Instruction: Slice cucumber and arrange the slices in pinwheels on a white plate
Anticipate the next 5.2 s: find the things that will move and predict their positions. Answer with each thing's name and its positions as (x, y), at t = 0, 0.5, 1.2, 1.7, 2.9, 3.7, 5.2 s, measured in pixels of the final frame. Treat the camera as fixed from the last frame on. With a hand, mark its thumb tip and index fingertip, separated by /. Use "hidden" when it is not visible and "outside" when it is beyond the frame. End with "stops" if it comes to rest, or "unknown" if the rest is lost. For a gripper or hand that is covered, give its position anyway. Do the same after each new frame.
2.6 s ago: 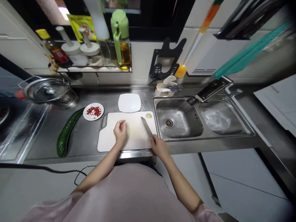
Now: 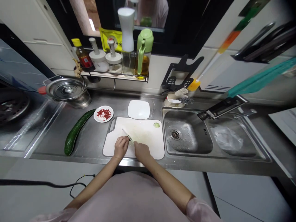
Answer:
kitchen knife with black handle: (130, 138) (130, 137) (130, 136) (140, 139) (148, 142) (144, 140) (130, 139)
thin cucumber slice: hidden hidden hidden (137, 135) (123, 121) stops
left hand: (128, 140)/(130, 139) (128, 140)/(130, 139) (128, 140)/(130, 139) (124, 137)/(121, 130) (120, 121)/(120, 120) (119, 126)/(120, 123) (127, 140)/(129, 140)
right hand: (138, 147)/(136, 146) (137, 145)/(136, 145) (136, 143)/(134, 142) (148, 143)/(144, 137) (156, 147)/(154, 139) (151, 145)/(149, 141) (138, 149)/(135, 148)

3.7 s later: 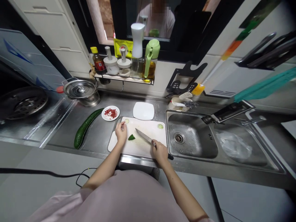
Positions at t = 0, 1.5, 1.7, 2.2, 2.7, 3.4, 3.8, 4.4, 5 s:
kitchen knife with black handle: (148, 139) (134, 138) (134, 137) (134, 137) (134, 137) stops
left hand: (124, 125)/(125, 122) (131, 139)/(133, 139) stops
right hand: (155, 145)/(152, 141) (141, 148)/(139, 147) (141, 147)/(138, 146) (140, 147)/(138, 146) (141, 147)/(139, 146) (141, 146)/(139, 144) (141, 146)/(139, 145) (141, 144)/(138, 144) (141, 141)/(140, 141)

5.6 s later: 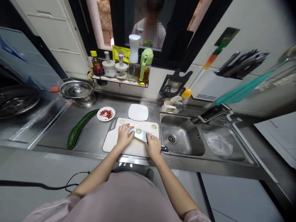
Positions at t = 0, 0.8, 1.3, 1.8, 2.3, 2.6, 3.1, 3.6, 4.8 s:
kitchen knife with black handle: (143, 137) (145, 140) (147, 138) (146, 139) (142, 134) (133, 136) (130, 137) stops
thin cucumber slice: (139, 131) (129, 125) (125, 122) stops
left hand: (134, 131)/(134, 127) (127, 124)/(127, 124) (123, 120)/(124, 119) (123, 120)/(122, 120) (124, 132)/(124, 131) (126, 136)/(128, 136) stops
right hand: (147, 142)/(147, 133) (151, 146)/(151, 137) (152, 145)/(152, 137) (152, 144)/(151, 137) (144, 140)/(144, 142) (137, 142)/(137, 142) (135, 144)/(135, 144) stops

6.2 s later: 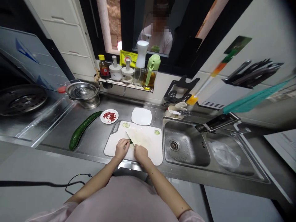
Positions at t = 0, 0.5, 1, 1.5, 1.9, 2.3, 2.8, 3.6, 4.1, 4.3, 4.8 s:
kitchen knife with black handle: (132, 141) (135, 145) (143, 142) (145, 144) (147, 146) (149, 145) (148, 144) (143, 139) (133, 143) stops
thin cucumber slice: hidden hidden (139, 137) (140, 139) (130, 128) (129, 126) stops
left hand: (129, 142)/(130, 142) (128, 142)/(130, 141) (129, 134)/(129, 131) (139, 138)/(139, 137) (129, 128)/(130, 127) (127, 125)/(128, 122) (126, 123)/(126, 122) (126, 141)/(128, 139) (128, 142)/(130, 141) stops
right hand: (137, 149)/(135, 149) (140, 151)/(139, 152) (148, 148)/(148, 140) (150, 148)/(149, 141) (153, 152)/(152, 144) (155, 152)/(154, 144) (153, 149)/(152, 144) (145, 145)/(144, 148) (138, 150)/(138, 151) (137, 151)/(138, 152) (137, 152)/(137, 152)

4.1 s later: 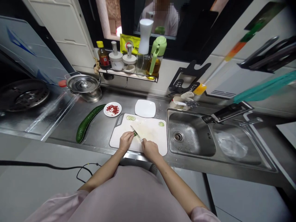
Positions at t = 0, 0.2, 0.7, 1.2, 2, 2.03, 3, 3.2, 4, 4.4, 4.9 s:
kitchen knife with black handle: (138, 136) (137, 136) (137, 136) (137, 136) (135, 133) (136, 134) (136, 134) (135, 133) (144, 132) (147, 134) (150, 138)
left hand: (133, 135)/(135, 134) (133, 135)/(135, 134) (134, 135)/(135, 134) (133, 135)/(135, 135) (133, 135)/(135, 135) (133, 135)/(135, 136) (134, 135)/(135, 135) (133, 135)/(135, 135) (135, 133)/(134, 128) (144, 133)/(144, 124) (144, 129)/(143, 128)
right hand: (143, 142)/(144, 143) (143, 143)/(143, 144) (143, 144)/(143, 144) (144, 145)/(142, 145) (143, 143)/(140, 142) (143, 143)/(140, 142) (142, 142)/(140, 141) (142, 141)/(140, 140) (148, 141)/(149, 136) (151, 142)/(152, 133) (154, 145)/(153, 137)

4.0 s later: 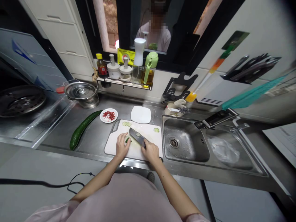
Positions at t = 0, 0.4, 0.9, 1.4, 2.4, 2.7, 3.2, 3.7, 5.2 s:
kitchen knife with black handle: (139, 138) (142, 139) (145, 144) (150, 145) (150, 141) (145, 140) (139, 141) (133, 142) (130, 140)
thin cucumber slice: (138, 134) (138, 133) (140, 136) (133, 127) stops
left hand: (130, 139)/(129, 133) (139, 139)/(139, 130) (139, 134)/(138, 134) (131, 126)/(132, 126) (126, 121)/(126, 120) (124, 133)/(125, 131) (127, 139)/(128, 137) (128, 140)/(129, 139) (128, 141)/(129, 142)
right hand: (143, 147)/(144, 141) (146, 147)/(146, 138) (148, 151)/(148, 142) (154, 153)/(155, 147) (154, 148)/(153, 146) (149, 146)/(149, 148) (143, 147)/(143, 149) (138, 150)/(140, 151) (136, 150)/(135, 150)

